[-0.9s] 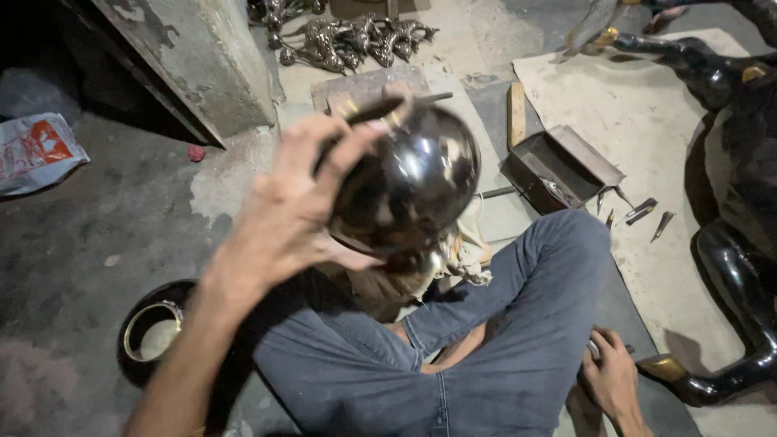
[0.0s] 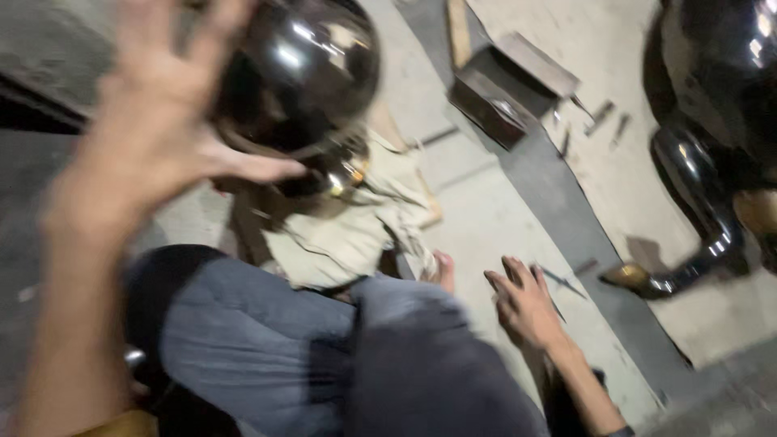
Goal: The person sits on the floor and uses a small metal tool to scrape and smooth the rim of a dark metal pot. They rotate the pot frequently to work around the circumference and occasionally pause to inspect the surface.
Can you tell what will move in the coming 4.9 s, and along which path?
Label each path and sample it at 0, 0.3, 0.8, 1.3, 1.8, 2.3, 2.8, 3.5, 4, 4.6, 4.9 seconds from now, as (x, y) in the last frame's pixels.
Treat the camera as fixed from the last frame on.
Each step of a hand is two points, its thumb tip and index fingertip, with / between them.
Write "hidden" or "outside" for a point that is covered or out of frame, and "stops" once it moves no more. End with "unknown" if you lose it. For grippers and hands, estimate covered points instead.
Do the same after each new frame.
dark round metal pot with brass rim and pedestal foot: (295, 79) (279, 71) (281, 81) (290, 59) (286, 83) (281, 75) (289, 73) (328, 161) (350, 175) (344, 178) (341, 180)
small thin metal scraping tool: hidden (559, 113) (559, 113) (559, 113) (559, 113) (555, 125) (551, 135) (603, 171) (460, 176) (388, 156) (386, 149)
left hand: (290, 186)/outside (271, 153)/(248, 7) (276, 156)/outside (296, 167)/outside (303, 197)/(261, 39) (316, 204)/(251, 36) (321, 184)/(268, 24) (330, 264)/(263, 105) (345, 261)/(290, 116) (375, 271)/(321, 138) (363, 267)/(334, 143)
right hand: (502, 292)/(489, 269) (560, 291)/(549, 268) (502, 409)/(499, 400) (517, 261)/(521, 245) (552, 158)/(564, 146) (534, 88)/(553, 82) (523, 138)/(546, 128) (581, 166)/(587, 168) (493, 164)/(507, 144) (422, 158)/(430, 130) (417, 142)/(434, 123)

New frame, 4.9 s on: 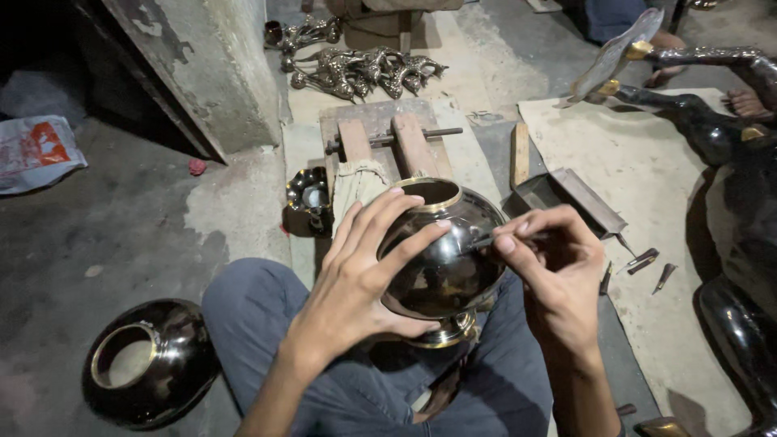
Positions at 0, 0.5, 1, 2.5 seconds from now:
left hand: (429, 330)/(447, 225) (419, 331)/(439, 228) (421, 328)/(437, 229) (425, 323)/(426, 227)
right hand: (501, 240)/(519, 229) (504, 246)/(517, 225) (486, 248)/(507, 218) (477, 252)/(489, 243)

